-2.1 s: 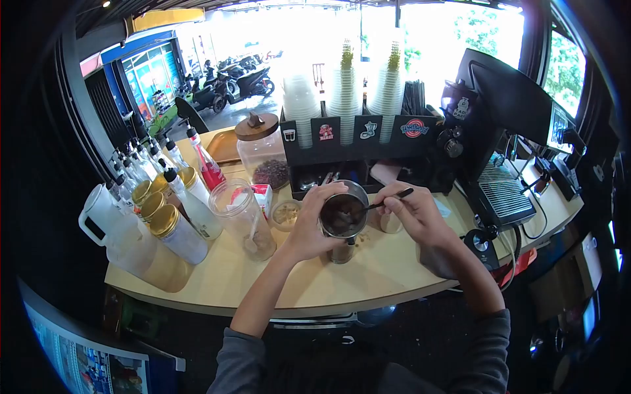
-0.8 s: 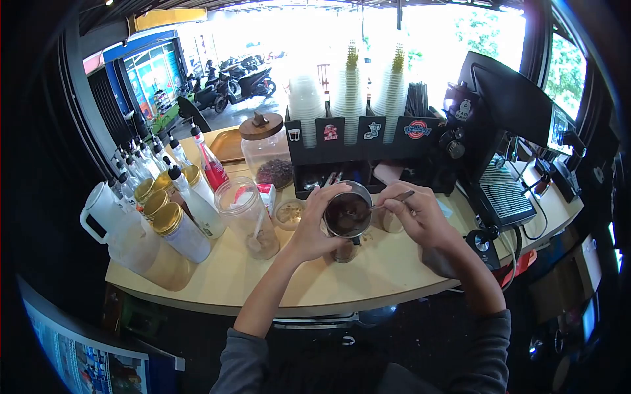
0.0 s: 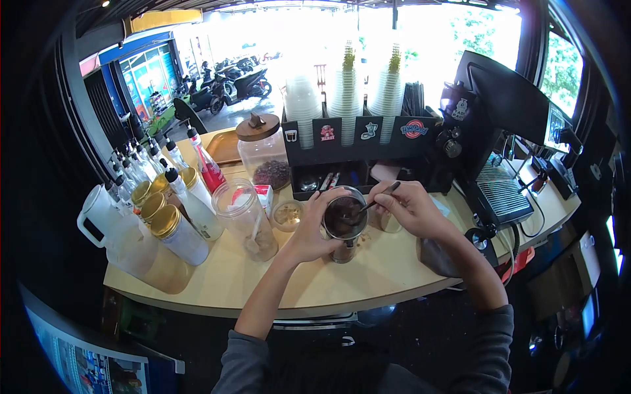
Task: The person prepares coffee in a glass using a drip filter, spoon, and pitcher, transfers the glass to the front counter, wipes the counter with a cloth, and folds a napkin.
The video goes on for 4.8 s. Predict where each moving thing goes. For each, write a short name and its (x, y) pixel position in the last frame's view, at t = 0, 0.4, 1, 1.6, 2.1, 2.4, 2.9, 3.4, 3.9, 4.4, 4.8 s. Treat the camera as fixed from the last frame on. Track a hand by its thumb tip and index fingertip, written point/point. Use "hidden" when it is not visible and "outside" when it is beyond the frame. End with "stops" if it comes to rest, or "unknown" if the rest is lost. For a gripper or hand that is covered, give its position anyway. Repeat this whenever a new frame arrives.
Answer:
left hand: (343, 237)/(345, 190) (345, 239)/(345, 192) (341, 235)/(348, 189) (340, 235)/(349, 190) (339, 236)/(351, 190) (359, 248)/(352, 192) (354, 232)/(333, 191) (351, 234)/(339, 188) unknown
right hand: (377, 195)/(371, 197) (373, 202)/(368, 205) (375, 184)/(368, 191) (379, 188)/(374, 189) (374, 205)/(370, 207) (377, 208)/(373, 209) (379, 204)/(375, 210) (383, 197)/(378, 195) (378, 201)/(374, 202) (369, 201)/(365, 201) (371, 195)/(368, 196)

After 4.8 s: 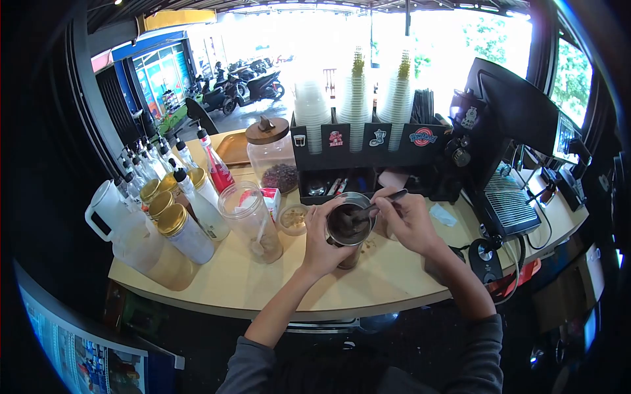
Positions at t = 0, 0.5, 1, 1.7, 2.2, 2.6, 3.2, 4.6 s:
long metal spoon: (375, 207) (374, 222) (375, 216) (388, 206) (389, 215) (385, 222) (383, 222) (371, 227)
left hand: (360, 241)/(340, 199) (362, 240)/(341, 197) (358, 239)/(343, 194) (359, 239)/(353, 195) (364, 242)/(354, 200) (364, 240)/(349, 198) (365, 236)/(341, 197) (354, 236)/(338, 190)
right hand: (375, 203)/(372, 204) (378, 217)/(373, 216) (379, 212)/(375, 214) (392, 198)/(388, 201) (391, 211)/(386, 208) (388, 221)/(390, 225) (380, 222)/(382, 230) (370, 234)/(364, 223)

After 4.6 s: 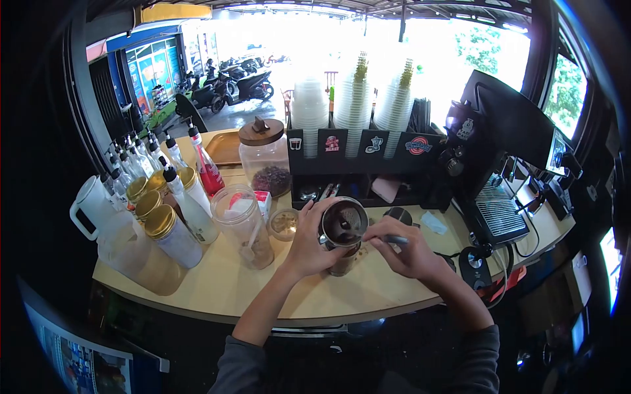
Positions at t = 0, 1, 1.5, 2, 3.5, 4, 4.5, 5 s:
long metal spoon: (373, 236) (373, 226) (367, 226) (378, 216) (375, 217) (359, 208) (321, 206) (313, 209)
small steel pitcher: (397, 221) (397, 221) (397, 221) (397, 221) (397, 221) (397, 221) (392, 227) (394, 208)
left hand: (353, 244)/(339, 198) (341, 244)/(331, 200) (340, 244)/(330, 202) (340, 245)/(344, 201) (354, 251)/(339, 202) (353, 218)/(355, 212) (326, 205)/(326, 197) (317, 207)/(315, 202)
right hand: (371, 243)/(367, 233) (375, 224)/(366, 224) (366, 224)/(361, 223) (376, 213)/(371, 215) (376, 213)/(373, 213) (388, 219)/(387, 199) (412, 225)/(410, 231) (417, 194)/(417, 203)

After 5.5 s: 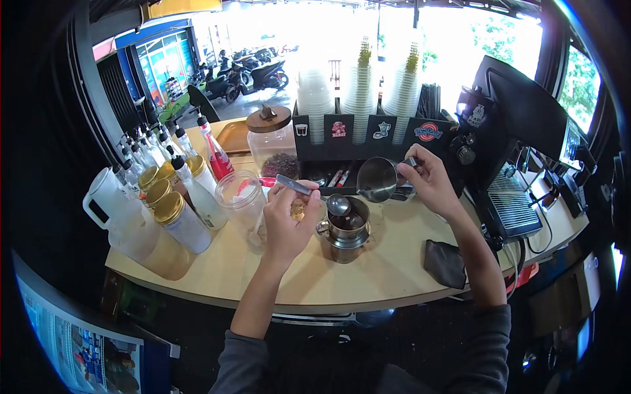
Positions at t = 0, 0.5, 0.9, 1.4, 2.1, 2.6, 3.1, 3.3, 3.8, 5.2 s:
long metal spoon: (312, 193) (312, 192) (314, 193) (312, 190) (306, 191) (311, 196) (324, 200) (318, 199) (314, 199) (361, 233)
small steel pitcher: (383, 180) (373, 181) (374, 182) (367, 180) (379, 176) (387, 183) (373, 185) (382, 189) (402, 218) (408, 217)
left hand: (316, 191)/(314, 188) (315, 189)/(314, 186) (318, 191)/(316, 187) (315, 188)/(313, 183) (310, 190)/(308, 184) (314, 195)/(312, 189) (326, 199)/(328, 193) (321, 198)/(322, 192) (319, 198)/(319, 192) (364, 233)/(343, 197)
right hand: (399, 162)/(406, 166) (387, 164)/(398, 164) (385, 164)/(398, 162) (375, 164)/(389, 161) (390, 157)/(403, 154) (398, 165)/(411, 163) (384, 167)/(398, 167) (395, 171)/(409, 171) (419, 202)/(423, 207) (364, 234)/(362, 224)

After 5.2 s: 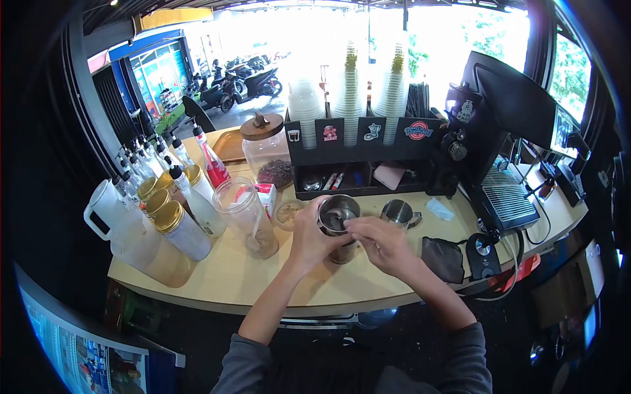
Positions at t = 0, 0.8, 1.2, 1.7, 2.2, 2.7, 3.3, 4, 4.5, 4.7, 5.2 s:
long metal spoon: (354, 231) (353, 225) (358, 226) (358, 223) (362, 223) (367, 222) (370, 225) (371, 212) (369, 198) (365, 204) (370, 201)
left hand: (357, 232)/(336, 198) (351, 225)/(324, 184) (349, 226)/(328, 184) (345, 224)/(329, 183) (345, 226)/(333, 183) (345, 228)/(335, 186) stops
right hand: (357, 232)/(354, 222) (355, 239)/(356, 231) (355, 240)/(354, 231) (359, 237)/(359, 229) (364, 231)/(362, 223) (367, 229)/(364, 225) (374, 230)/(369, 228) (382, 206)/(366, 203) (373, 185)/(365, 191) (368, 193)/(361, 201) (375, 188)/(367, 188)

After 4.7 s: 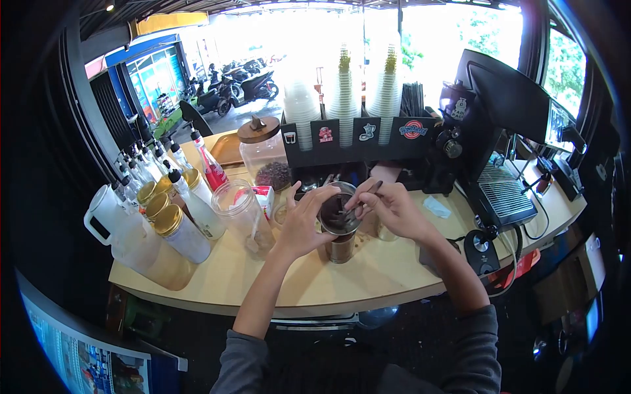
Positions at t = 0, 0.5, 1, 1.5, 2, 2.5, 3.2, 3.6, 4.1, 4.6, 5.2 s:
stainless steel drip coffee filter: (339, 211) (338, 204) (338, 203) (332, 201) (330, 196) (333, 205) (337, 208) (341, 209) stops
long metal spoon: (359, 201) (364, 198) (362, 199) (408, 186) (382, 239) (368, 255) stops
small steel pitcher: (387, 227) (387, 227) (387, 227) (387, 227) (387, 227) (387, 227) (390, 207) (368, 163) (347, 161) (342, 164) (326, 166)
left hand: (339, 231)/(337, 188) (344, 225)/(329, 183) (343, 225)/(325, 182) (337, 220)/(323, 175) (337, 213)/(317, 173) (341, 221)/(323, 182) (346, 225)/(325, 186) (347, 225)/(331, 186) stops
right hand: (362, 192)/(356, 199) (370, 186)/(362, 187) (367, 189)/(362, 188) (433, 176)/(423, 173) (384, 244)/(382, 242) (378, 267)/(379, 255) (411, 202)/(412, 209) (401, 160)/(409, 165) (379, 156)/(393, 154) (373, 159)/(387, 155) (363, 160)/(378, 155)

